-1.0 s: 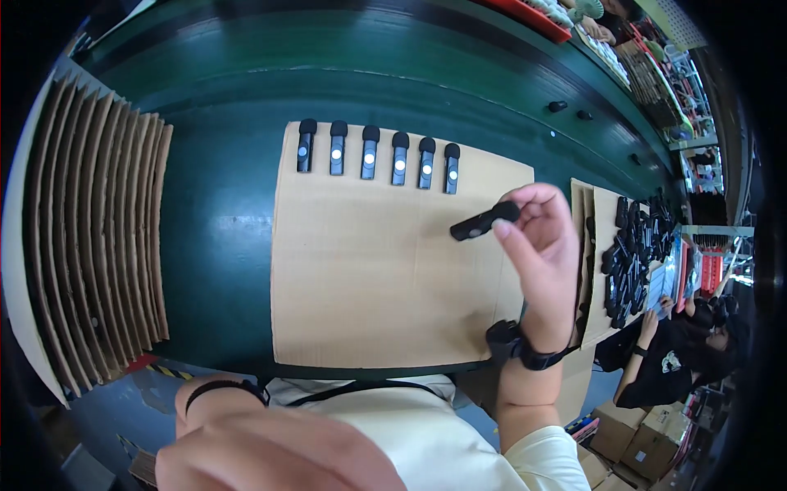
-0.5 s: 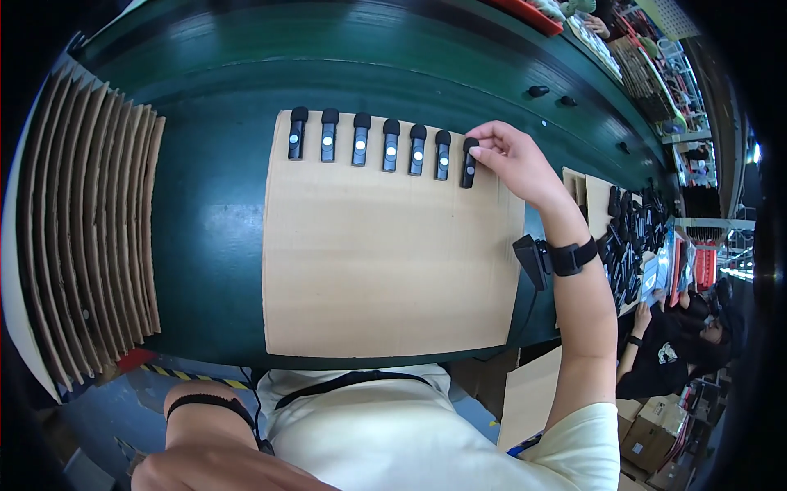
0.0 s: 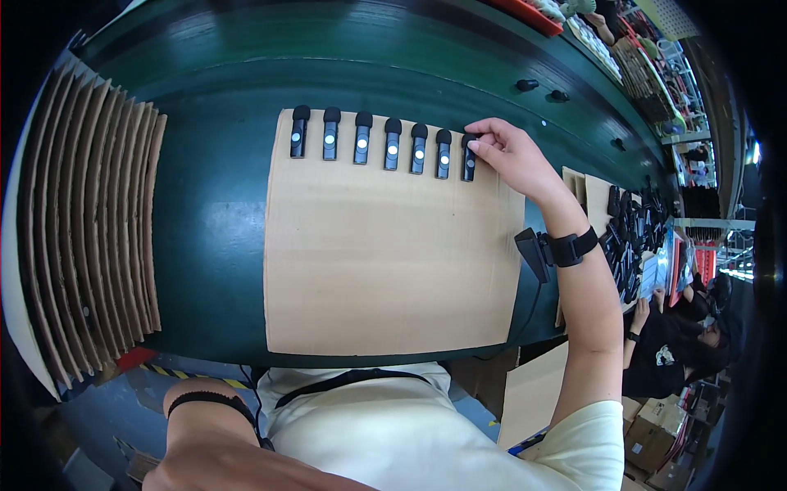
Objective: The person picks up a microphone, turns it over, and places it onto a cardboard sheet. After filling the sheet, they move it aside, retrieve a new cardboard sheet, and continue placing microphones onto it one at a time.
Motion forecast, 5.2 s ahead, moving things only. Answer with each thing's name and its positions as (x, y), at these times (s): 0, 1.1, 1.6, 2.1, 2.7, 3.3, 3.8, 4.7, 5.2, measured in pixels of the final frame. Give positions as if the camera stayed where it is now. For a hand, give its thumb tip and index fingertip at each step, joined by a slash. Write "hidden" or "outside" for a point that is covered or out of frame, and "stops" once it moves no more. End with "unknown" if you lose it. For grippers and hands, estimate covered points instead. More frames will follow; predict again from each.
black wireless microphone: (526, 85) (482, 67) (429, 222) (419, 234) (423, 247) (424, 247) (417, 243) (490, 160) (491, 155)
right hand: (472, 142)/(469, 135) (488, 94)/(487, 76) (431, 254)/(444, 211) (423, 261)/(439, 231) (429, 258)/(432, 225) (428, 251)/(430, 232) (426, 230)/(408, 209) (487, 154)/(486, 145) (490, 137)/(493, 125)

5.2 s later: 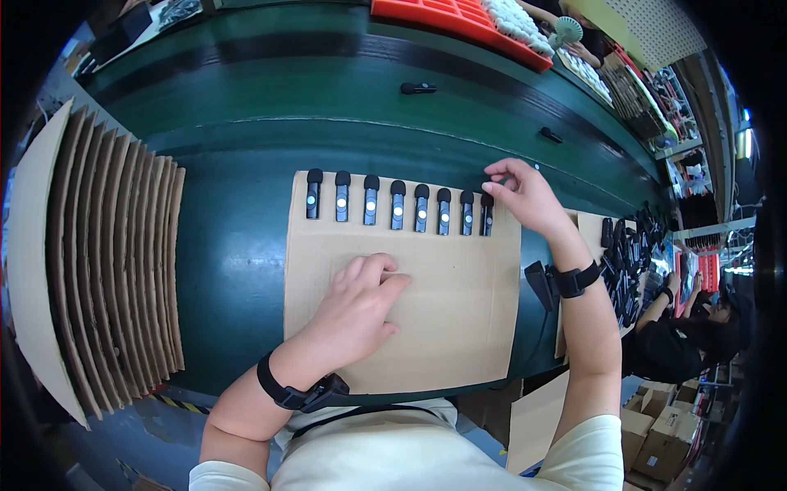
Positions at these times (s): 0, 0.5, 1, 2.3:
black wireless microphone: (418, 88) (401, 84) (375, 101) (432, 300)
left hand: (390, 327)/(407, 282) (394, 329)/(412, 281) (393, 328)/(413, 281) (404, 312)/(409, 289)
right hand: (487, 188)/(490, 175) (413, 97)/(414, 80) (389, 121)/(395, 105) (418, 312)/(432, 288)

